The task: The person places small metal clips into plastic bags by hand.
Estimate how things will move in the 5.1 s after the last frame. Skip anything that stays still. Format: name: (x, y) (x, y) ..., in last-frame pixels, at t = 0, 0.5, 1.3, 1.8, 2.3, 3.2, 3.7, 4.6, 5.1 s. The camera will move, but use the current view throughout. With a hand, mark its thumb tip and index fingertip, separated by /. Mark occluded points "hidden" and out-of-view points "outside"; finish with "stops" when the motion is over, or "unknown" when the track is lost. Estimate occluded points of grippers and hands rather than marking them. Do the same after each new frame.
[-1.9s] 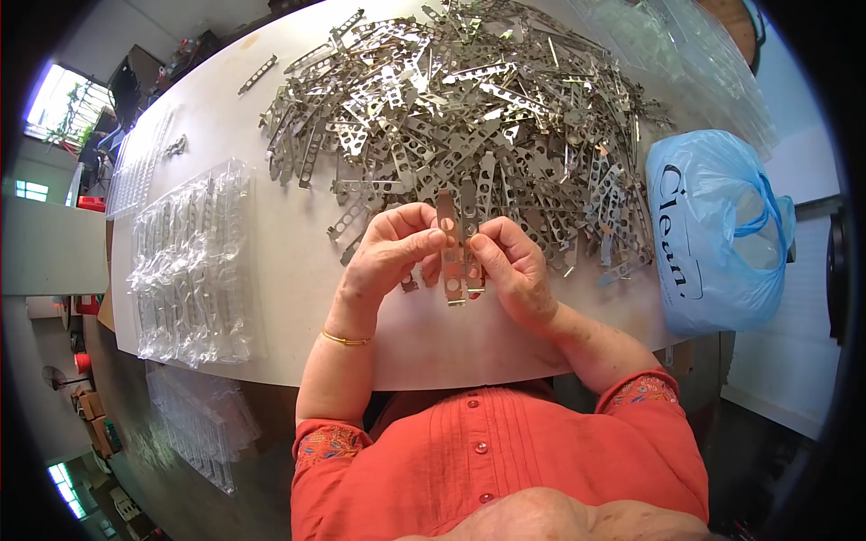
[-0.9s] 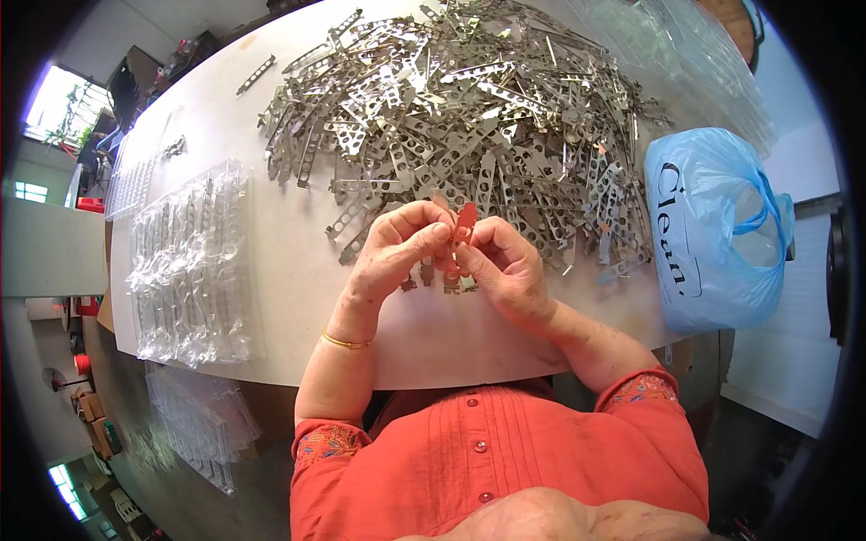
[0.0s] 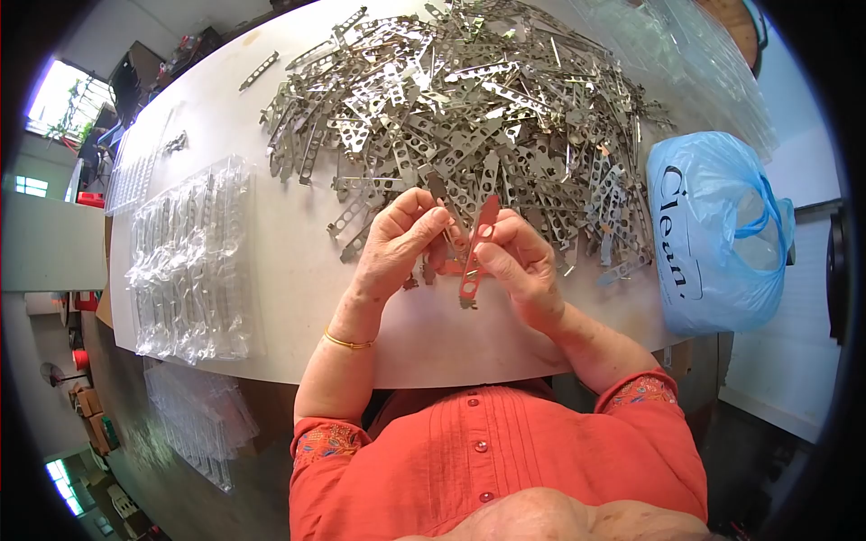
perforated metal bracket: (451, 230) (453, 241) (457, 249) (458, 249) (457, 250) (457, 252) (457, 252) (456, 255) (450, 282)
perforated metal bracket: (478, 250) (479, 243) (475, 250) (474, 251) (474, 251) (474, 253) (475, 254) (476, 254) (471, 227)
left hand: (441, 209)/(446, 215) (442, 215)/(448, 224) (452, 220)/(453, 237) (451, 222)/(455, 237) (452, 223)/(453, 238) (452, 223)/(454, 238) (451, 224)/(452, 239) (453, 229)/(451, 241) (459, 258)/(451, 269)

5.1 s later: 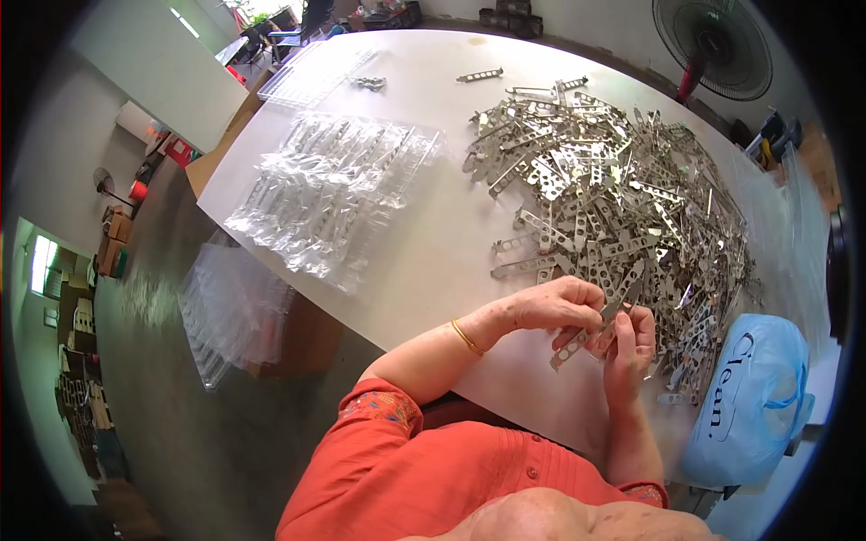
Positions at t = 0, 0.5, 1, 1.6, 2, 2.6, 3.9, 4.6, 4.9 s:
perforated metal bracket: (582, 337) (585, 343) (582, 338) (593, 318) (596, 315) (596, 319) (593, 338) (607, 322) (609, 319)
perforated metal bracket: (616, 306) (617, 318) (619, 317) (615, 319) (616, 317) (604, 318) (598, 338) (612, 321) (612, 319)
left hand: (599, 323)/(587, 327) (607, 324)/(593, 337) (605, 317)/(601, 345) (601, 305)/(596, 310) (608, 297)/(600, 307) (608, 300)/(598, 307) (606, 326)/(600, 328) stops
right hand: (625, 318)/(624, 318) (628, 317)/(635, 317) (631, 322)/(639, 319) (635, 317)/(641, 308) (625, 320)/(623, 314) (612, 319)/(607, 323) (619, 320)/(621, 315) (645, 308)/(647, 297) (640, 308)/(647, 287)

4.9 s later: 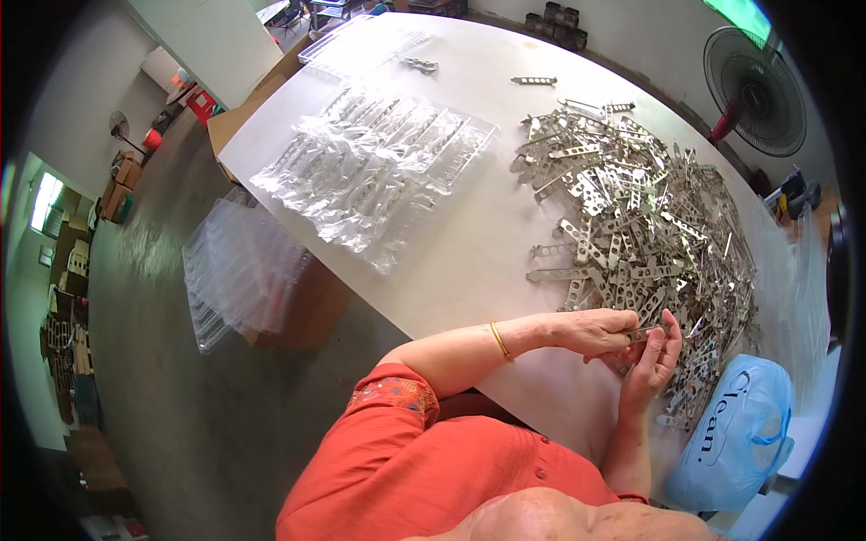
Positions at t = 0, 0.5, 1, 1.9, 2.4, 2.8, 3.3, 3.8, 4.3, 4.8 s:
perforated metal bracket: (633, 337) (623, 319) (622, 305) (617, 310) (632, 316) stops
perforated metal bracket: (636, 337) (623, 319) (622, 305) (617, 310) (633, 317) stops
left hand: (630, 344)/(625, 348) (637, 312)/(631, 320) (636, 303)/(633, 313) (639, 304)/(634, 314) (642, 316)/(635, 331) (639, 308)/(634, 324) stops
right hand: (662, 330)/(669, 312) (666, 339)/(684, 317) (565, 446)/(562, 423) (565, 442)/(550, 421) (564, 446)/(549, 420) (564, 450)/(553, 424) (565, 450)/(556, 425) unknown

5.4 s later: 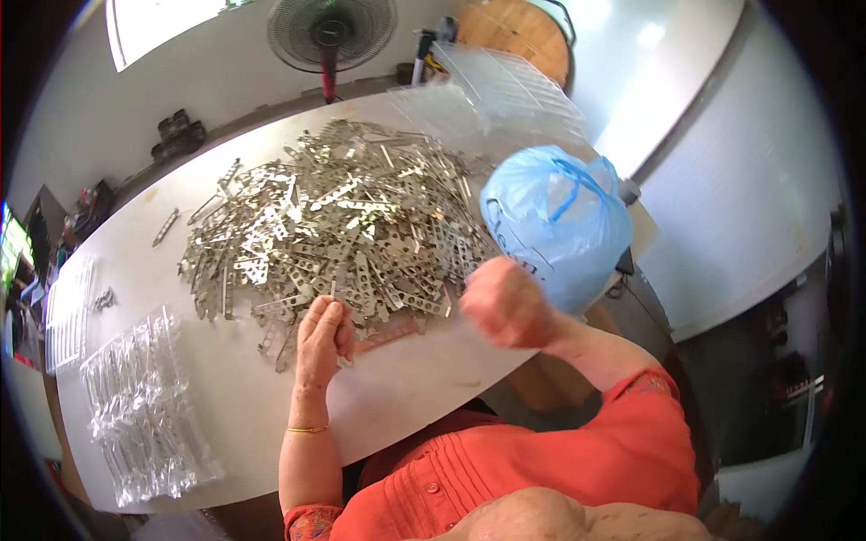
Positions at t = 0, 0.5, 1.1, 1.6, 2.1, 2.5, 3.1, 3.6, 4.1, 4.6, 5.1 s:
perforated metal bracket: (338, 315) (339, 316) (339, 314) (338, 313) (336, 317) (326, 323) (361, 325) (354, 305) (339, 301) (364, 313) (347, 304)
perforated metal bracket: (340, 315) (341, 316) (341, 313) (340, 313) (337, 317) (328, 322) (362, 325) (355, 304) (340, 300) (365, 312) (348, 303)
small clear plastic bag: hidden hidden hidden hidden (496, 191) (395, 267) (386, 298) (360, 271) (372, 269) (383, 324) (392, 320)
left hand: (337, 303)/(348, 313) (340, 304)/(349, 315) (340, 303)/(351, 316) (340, 304)/(352, 315) (339, 305)/(350, 316) (320, 303)/(332, 310) (366, 322)/(379, 328) (353, 311)/(364, 312) (340, 306)/(352, 297) (366, 319)/(374, 315) (347, 308)/(359, 309)
right hand: (479, 305)/(477, 304) (545, 212)/(549, 210) (554, 202)/(549, 195) (563, 198)/(559, 193) (556, 178)/(566, 177) (424, 218)/(433, 220) (384, 265)/(393, 261) (367, 317)/(369, 310) (393, 297)/(394, 295) (410, 323)/(411, 318) (439, 333)/(438, 329)

